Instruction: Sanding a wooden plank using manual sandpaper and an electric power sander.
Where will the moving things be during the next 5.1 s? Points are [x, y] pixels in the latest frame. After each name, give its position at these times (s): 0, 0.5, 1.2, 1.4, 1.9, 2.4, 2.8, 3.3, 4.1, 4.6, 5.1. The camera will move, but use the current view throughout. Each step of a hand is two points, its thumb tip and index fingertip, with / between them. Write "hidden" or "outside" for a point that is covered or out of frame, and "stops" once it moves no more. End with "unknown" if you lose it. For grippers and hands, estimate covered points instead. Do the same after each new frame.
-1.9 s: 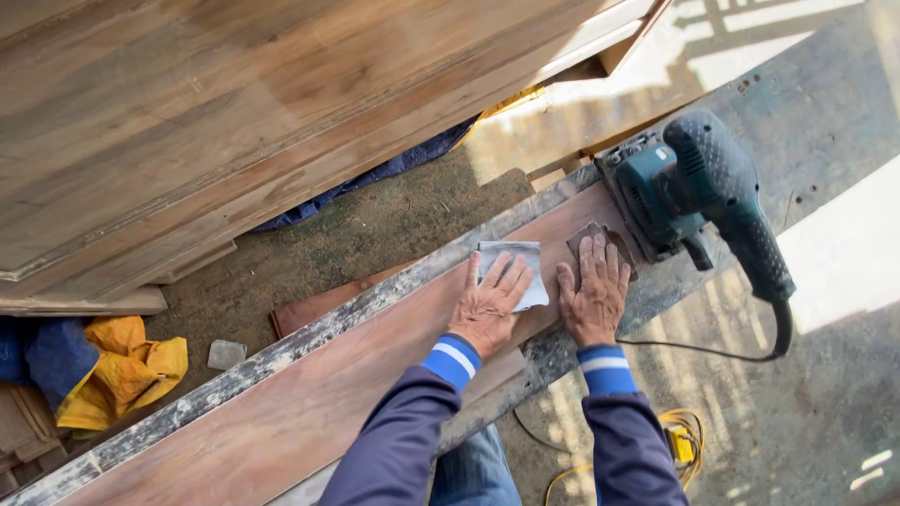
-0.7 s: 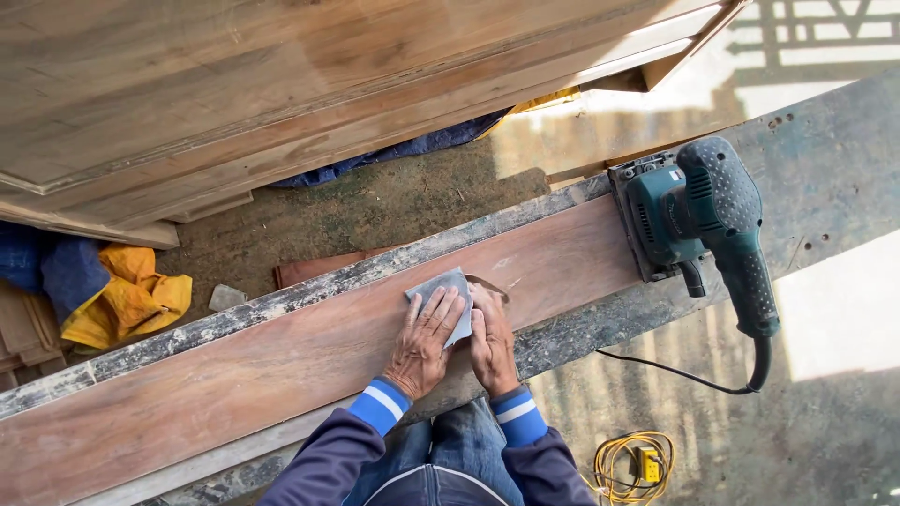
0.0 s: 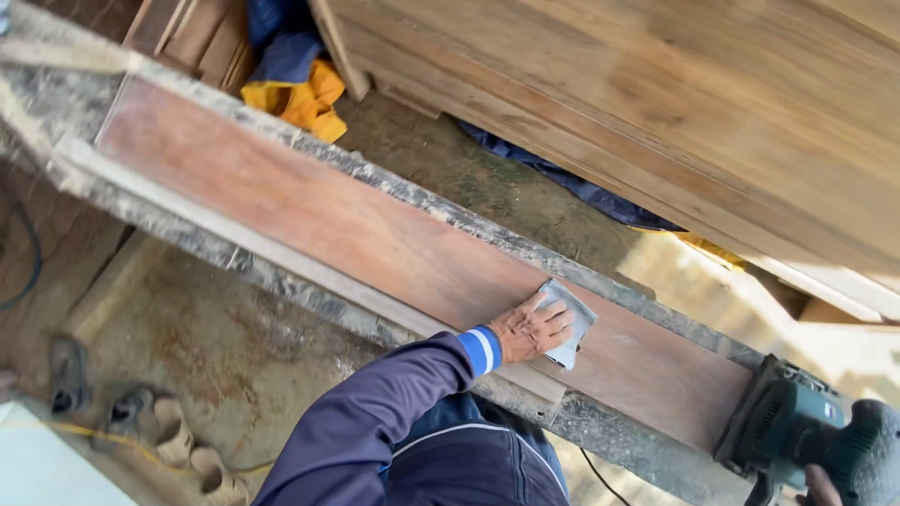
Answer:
teal electric power sander: [813, 441] [731, 413] [633, 337] [663, 360] [640, 351] [702, 409] [681, 375] [664, 346] [661, 368] [659, 405] [566, 346]
folded light grey sandpaper: [562, 322] [556, 278] [706, 294] [748, 328] [718, 316] [787, 392] [760, 360] [751, 312] [751, 343] [741, 394] [608, 311]
left hand: [552, 340]/[568, 329] [550, 298]/[554, 275] [680, 310]/[732, 280] [718, 338]/[771, 314] [684, 333]/[744, 308] [764, 396]/[801, 375] [735, 359]/[773, 339] [720, 322]/[772, 300] [731, 345]/[779, 331] [716, 411]/[751, 376] [594, 338]/[614, 292]
right hand: [750, 378]/[793, 376] [687, 402]/[708, 383] [640, 383]/[665, 353] [664, 399]/[687, 371] [644, 389]/[670, 359] [712, 460]/[736, 436] [695, 433]/[717, 410] [666, 381]/[688, 364] [663, 409]/[687, 389] [687, 465]/[708, 449] [580, 396]/[602, 363]

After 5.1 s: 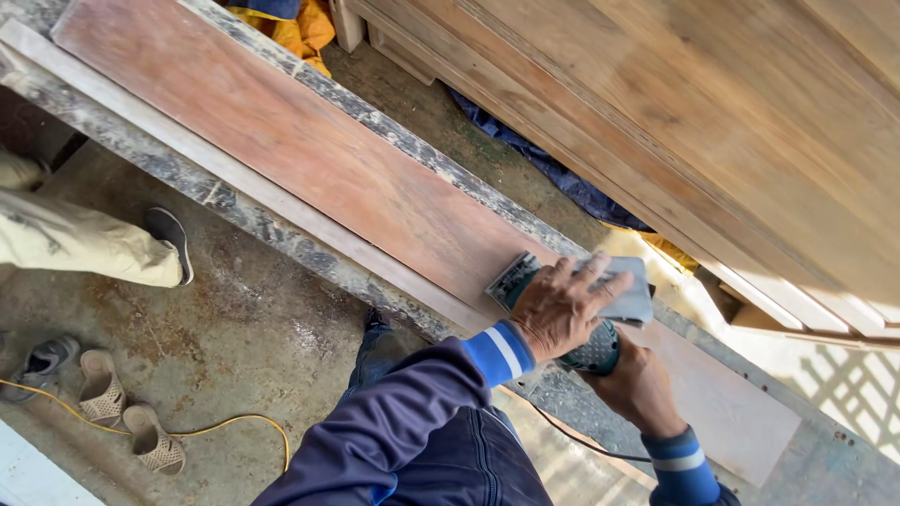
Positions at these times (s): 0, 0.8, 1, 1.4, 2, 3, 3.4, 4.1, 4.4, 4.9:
teal electric power sander: [562, 323] [405, 212] [402, 215] [487, 232] [668, 320] [519, 236] [404, 190] [431, 185] [544, 246] [500, 264]
folded light grey sandpaper: [619, 290] [420, 128] [416, 124] [519, 146] [786, 308] [562, 154] [425, 93] [463, 90] [597, 176] [559, 207]
left hand: [601, 315]/[629, 272] [415, 158]/[416, 107] [412, 153]/[410, 104] [515, 181]/[520, 130] [768, 330]/[786, 295] [553, 178]/[560, 132] [421, 119]/[421, 74] [460, 115]/[464, 70] [586, 196]/[601, 162] [547, 229]/[564, 192]
right hand: [575, 369]/[597, 341] [418, 247]/[440, 216] [410, 246]/[434, 215] [505, 267]/[521, 235] [722, 366]/[735, 327] [531, 270]/[554, 253] [416, 220]/[438, 197] [438, 218]/[467, 201] [550, 281]/[571, 266] [516, 304]/[537, 285]

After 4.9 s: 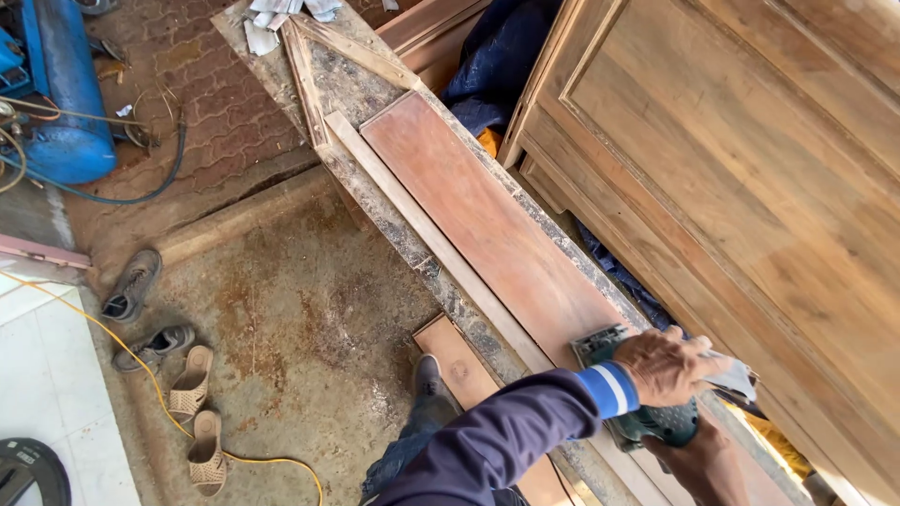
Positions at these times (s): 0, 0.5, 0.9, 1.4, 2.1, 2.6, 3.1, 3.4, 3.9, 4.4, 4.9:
teal electric power sander: [643, 398] [556, 283] [500, 178] [448, 82] [505, 178] [593, 300] [576, 297] [518, 233] [439, 131] [396, 104] [442, 183]
folded light grey sandpaper: [727, 375] [622, 238] [559, 133] [489, 25] [568, 130] [672, 276] [653, 263] [580, 192] [483, 77] [424, 40] [486, 130]
left hand: [712, 389]/[734, 364] [605, 252]/[625, 228] [545, 145]/[562, 122] [480, 40]/[491, 19] [558, 139]/[571, 121] [656, 280]/[677, 266] [631, 270]/[654, 252] [564, 206]/[581, 181] [472, 92]/[484, 66] [413, 56]/[421, 28] [472, 149]/[484, 118]
right hand: [644, 438]/[664, 427] [559, 312]/[579, 304] [500, 199]/[519, 192] [450, 108]/[469, 97] [505, 203]/[526, 200] [590, 337]/[609, 344] [582, 340]/[601, 339] [523, 268]/[542, 267] [439, 155]/[460, 145] [401, 132]/[421, 116] [447, 212]/[471, 198]

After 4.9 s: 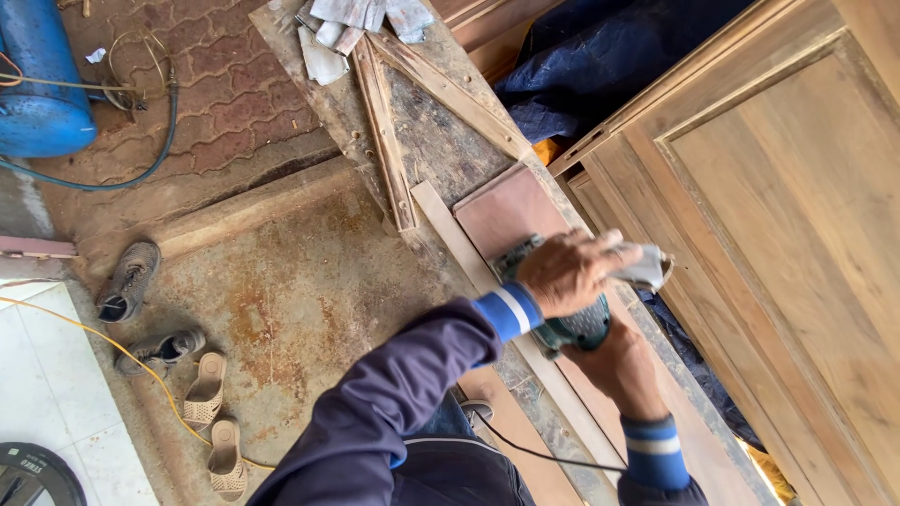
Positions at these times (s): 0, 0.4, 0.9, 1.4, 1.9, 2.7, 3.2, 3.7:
teal electric power sander: [560, 309] [630, 419] [633, 417] [549, 280] [495, 201] [501, 219] [593, 344] [625, 382]
folded light grey sandpaper: [637, 266] [734, 414] [734, 412] [619, 244] [552, 131] [566, 156] [508, 198] [480, 230]
left hand: [611, 282]/[636, 249] [703, 420]/[733, 391] [703, 418]/[733, 391] [586, 258]/[616, 224] [533, 151]/[547, 117] [547, 174]/[560, 140] [504, 210]/[509, 200] [478, 241]/[480, 226]
right hand: [563, 347]/[588, 323] [636, 465]/[661, 450] [641, 465]/[665, 447] [548, 320]/[581, 289] [494, 236]/[517, 205] [498, 255]/[525, 231] [587, 392]/[605, 392] [616, 427]/[629, 433]

